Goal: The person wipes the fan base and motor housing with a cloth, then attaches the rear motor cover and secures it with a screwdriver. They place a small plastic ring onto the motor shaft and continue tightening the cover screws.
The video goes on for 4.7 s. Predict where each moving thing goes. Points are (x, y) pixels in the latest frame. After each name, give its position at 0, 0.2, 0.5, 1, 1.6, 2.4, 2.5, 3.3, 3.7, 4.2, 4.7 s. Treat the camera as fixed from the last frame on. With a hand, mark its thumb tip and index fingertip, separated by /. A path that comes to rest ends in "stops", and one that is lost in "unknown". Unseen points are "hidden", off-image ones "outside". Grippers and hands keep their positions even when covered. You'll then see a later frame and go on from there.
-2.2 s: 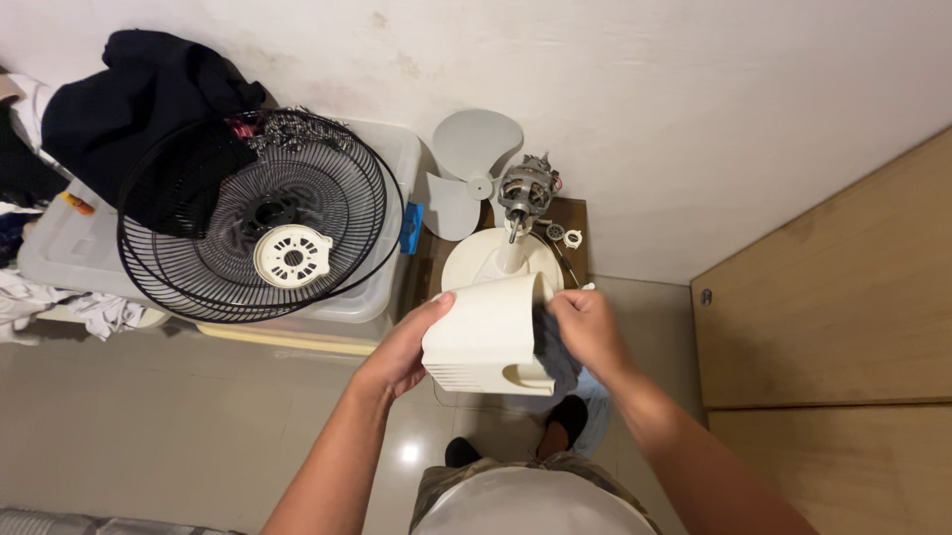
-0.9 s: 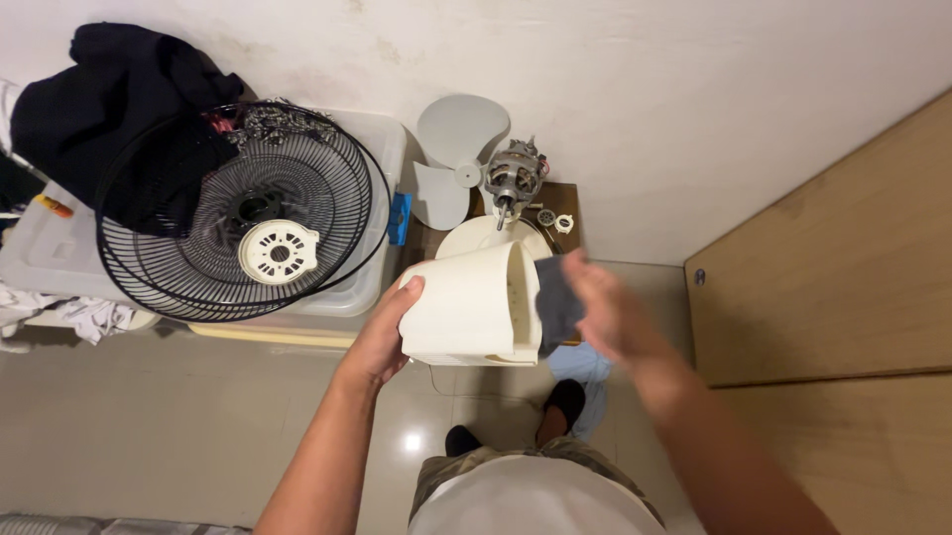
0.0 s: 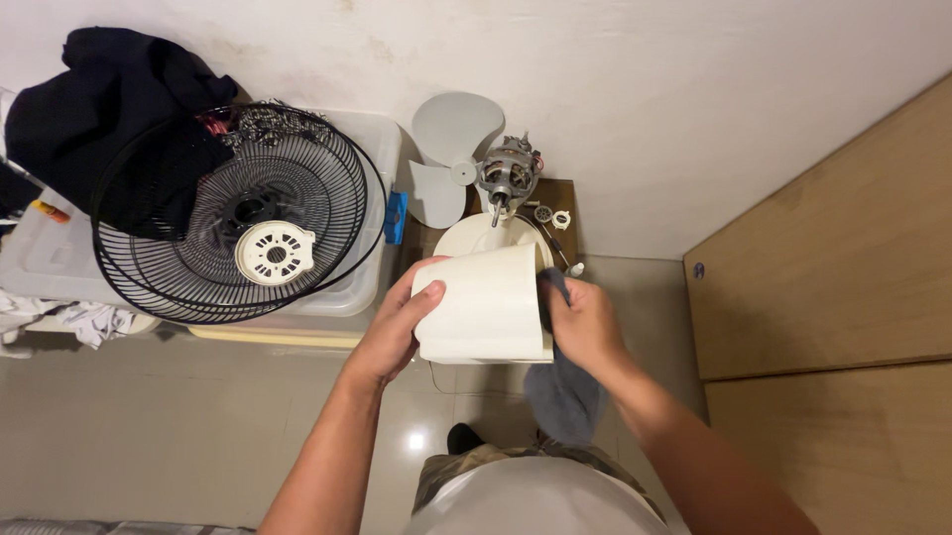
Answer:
cream rear motor cover: (480, 306) (471, 290) (480, 302) (490, 321) (505, 326) (471, 300) (454, 285) (401, 323) (385, 357) (376, 371) (390, 363)
dark gray cloth: (562, 383) (558, 317) (550, 345) (574, 257) (579, 325) (535, 346) (511, 348) (487, 360) (480, 321) (433, 293) (417, 321)
left hand: (436, 284)/(451, 263) (416, 271)/(440, 254) (434, 279)/(452, 261) (451, 290)/(463, 278) (487, 323)/(464, 271) (433, 284)/(424, 260) (415, 274)/(412, 256) (354, 310)/(370, 301) (332, 353)/(359, 344) (321, 369)/(348, 362) (335, 361)/(369, 354)
right hand: (548, 288)/(533, 297) (570, 281)/(542, 282) (543, 305)/(527, 294) (609, 254)/(563, 248) (601, 267)/(561, 273) (528, 352)/(518, 342) (518, 369)/(509, 352) (508, 345)/(499, 330) (495, 310)/(492, 301) (443, 283)/(447, 273) (448, 318)/(442, 319)

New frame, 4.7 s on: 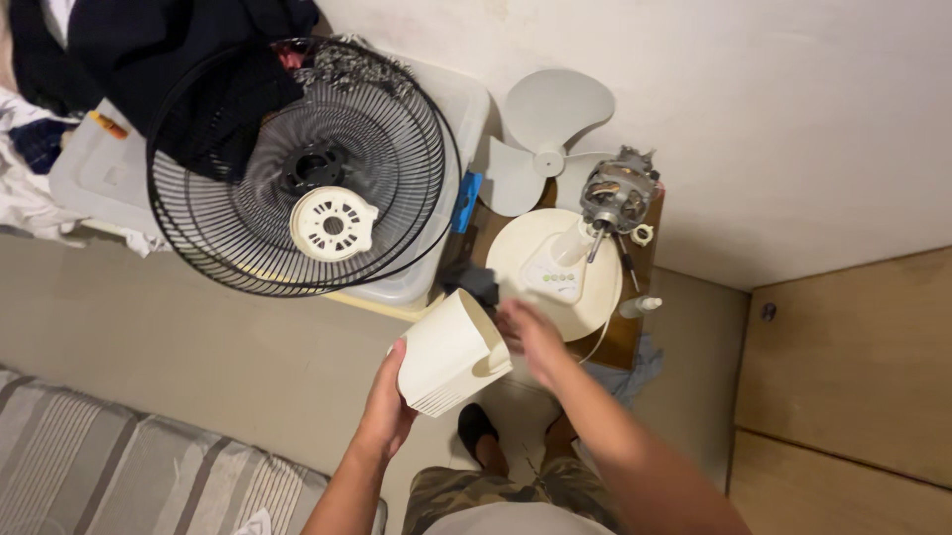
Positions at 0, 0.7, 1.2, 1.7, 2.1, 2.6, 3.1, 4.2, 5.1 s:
cream rear motor cover: (452, 354) (680, 328) (856, 223) (793, 182) (725, 171) (634, 187) (626, 213) (630, 202) (633, 199)
fan stand with round base and motor: (565, 256) (565, 256) (565, 256) (565, 256) (565, 256) (640, 277) (664, 283) (637, 269) (640, 270)
left hand: (398, 344)/(430, 337) (601, 268)/(601, 264) (872, 191)/(853, 177) (768, 163)/(775, 126) (706, 217)/(650, 161) (677, 260)/(597, 207) (695, 255)/(603, 204) (669, 267)/(598, 224) (676, 254)/(586, 213)
right hand: (513, 308)/(505, 305) (801, 323)/(688, 280) (934, 229)/(845, 197) (900, 145)/(781, 146) (794, 137)/(735, 140) (680, 152)/(638, 164) (669, 178)/(626, 190) (675, 166)/(635, 177) (666, 160)/(625, 175)

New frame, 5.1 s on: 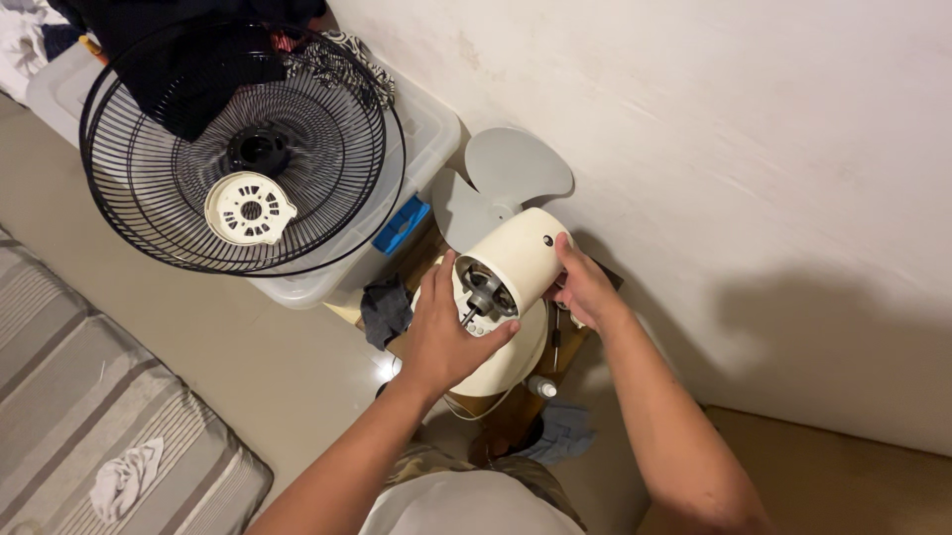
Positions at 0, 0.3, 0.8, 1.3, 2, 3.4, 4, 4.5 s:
cream rear motor cover: (516, 259) (518, 256) (535, 254) (535, 254) (533, 258) (528, 280) (519, 290) (521, 303)
dark gray cloth: (384, 311) (384, 311) (384, 311) (384, 311) (382, 280) (405, 250) (457, 247) (488, 298)
fan stand with round base and motor: (485, 330) (488, 326) (486, 326) (484, 317) (466, 304) (464, 290) (461, 283) (457, 273)
left hand: (513, 328)/(445, 251) (515, 329)/(447, 255) (413, 333)/(409, 319) (449, 345)/(419, 311) (403, 310)/(400, 300) (436, 298)/(439, 286) (467, 304)/(480, 258) (481, 315)/(483, 296)
right hand: (565, 234)/(541, 235) (585, 227)/(547, 236) (583, 325)/(583, 314) (504, 312)/(511, 288) (482, 304)/(499, 289) (470, 293)/(486, 283) (474, 292)/(493, 278) (558, 355)/(574, 345)

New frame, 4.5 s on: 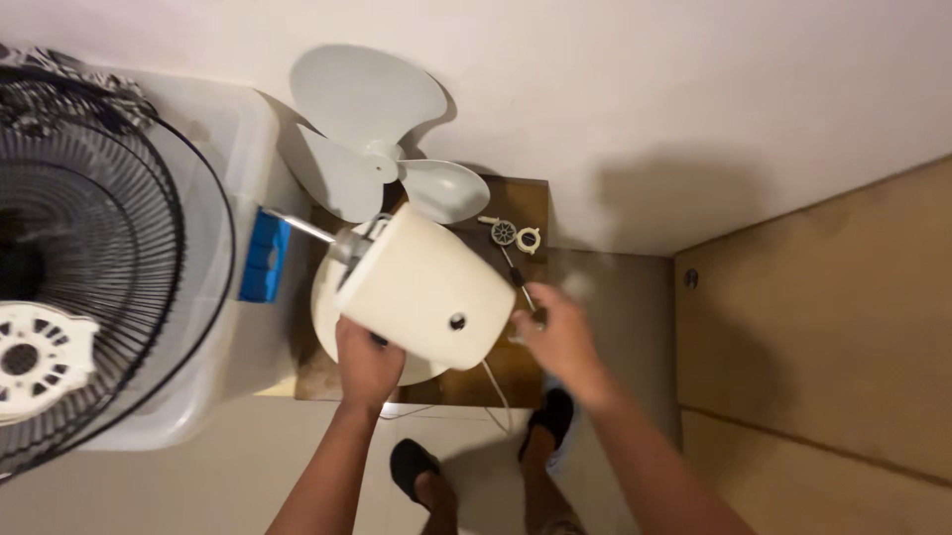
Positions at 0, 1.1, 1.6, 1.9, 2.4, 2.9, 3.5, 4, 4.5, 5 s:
dark gray cloth: (378, 340) hidden hidden hidden hidden hidden hidden (432, 254) stops
fan stand with round base and motor: (336, 297) (482, 249) stops
left hand: (402, 323)/(390, 299) (475, 368)/(449, 367) (482, 362)/(463, 354) (489, 359)/(472, 353) (492, 355)/(481, 351) (497, 344)/(481, 333) (528, 259)/(513, 239) (540, 249)/(519, 238) (539, 249)/(519, 245) (542, 246)/(525, 244)
right hand: (516, 311)/(527, 288) (528, 238)/(531, 239) (534, 238)/(534, 239) (535, 239)/(535, 239) (529, 237)/(533, 234) (530, 238)/(534, 230) (531, 236)/(531, 229) (533, 234)/(533, 227) (544, 235)/(539, 224) (540, 239)/(542, 235)

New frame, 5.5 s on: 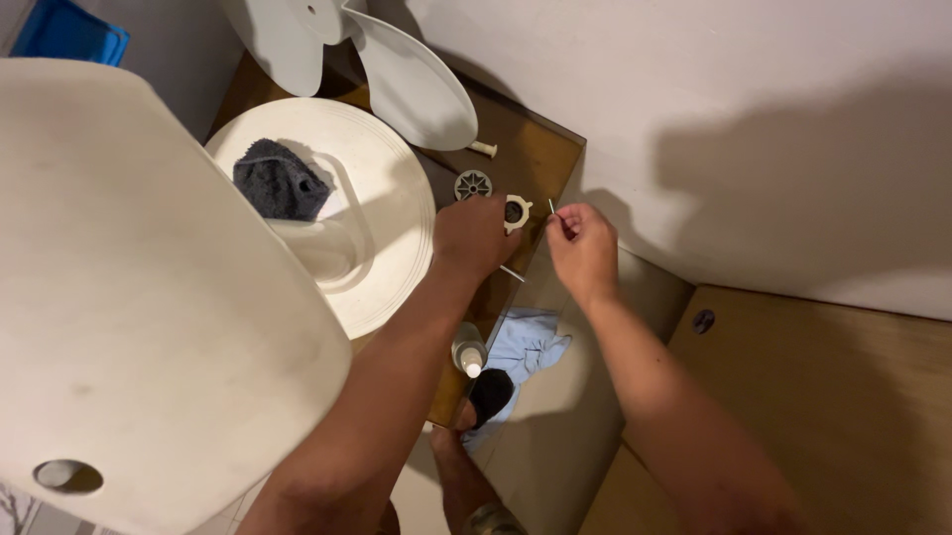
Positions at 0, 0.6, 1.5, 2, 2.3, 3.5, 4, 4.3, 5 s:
black-handled screwdriver: (512, 273) (512, 273) (486, 255) outside outside outside outside (326, 527) (314, 534)
small white plastic ring: (513, 213) (487, 221) stops
small metal screw: (552, 207) hidden hidden (352, 435) (338, 498) (273, 456) (237, 397) (231, 393) (224, 434)
left hand: (520, 234)/(500, 217) (462, 311)/(475, 302) (322, 372)/(354, 363) (324, 428)/(373, 412) (311, 492)/(361, 475) (282, 462)/(339, 449) (249, 414)/(307, 396) (237, 419)/(300, 402) (234, 420)/(295, 404)
right hand: (553, 216)/(559, 218) (475, 324)/(474, 319) (483, 269)/(495, 255) outside/(395, 523) outside outside outside/(341, 497) outside/(339, 493) outside/(328, 503)

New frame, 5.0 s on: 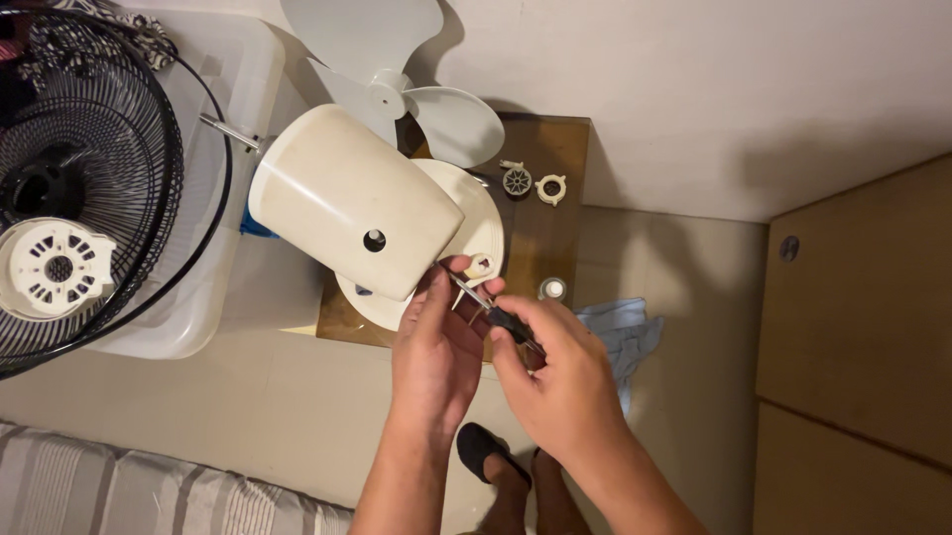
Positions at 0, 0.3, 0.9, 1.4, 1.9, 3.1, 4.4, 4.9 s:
cream rear motor cover: (354, 201) (354, 201) (354, 201) (364, 217) (377, 202) (379, 210) (366, 181) (395, 204)
black-handled screwdriver: (501, 317) (498, 316) (478, 301) (495, 281) (510, 239) (504, 217) (509, 232) (524, 218)
left hand: (436, 273)/(465, 262) (429, 301)/(461, 280) (418, 314)/(220, 254) (420, 274)/(254, 232) (430, 255)/(258, 202) (435, 266)/(282, 238) (400, 260)/(205, 191) (460, 252)/(287, 242)
right hand: (497, 333)/(503, 302) (491, 331)/(498, 300) (472, 320)/(477, 288) (491, 292)/(491, 264) (505, 255)/(503, 222) (502, 233)/(492, 197) (504, 247)/(503, 214) (516, 236)/(514, 198)

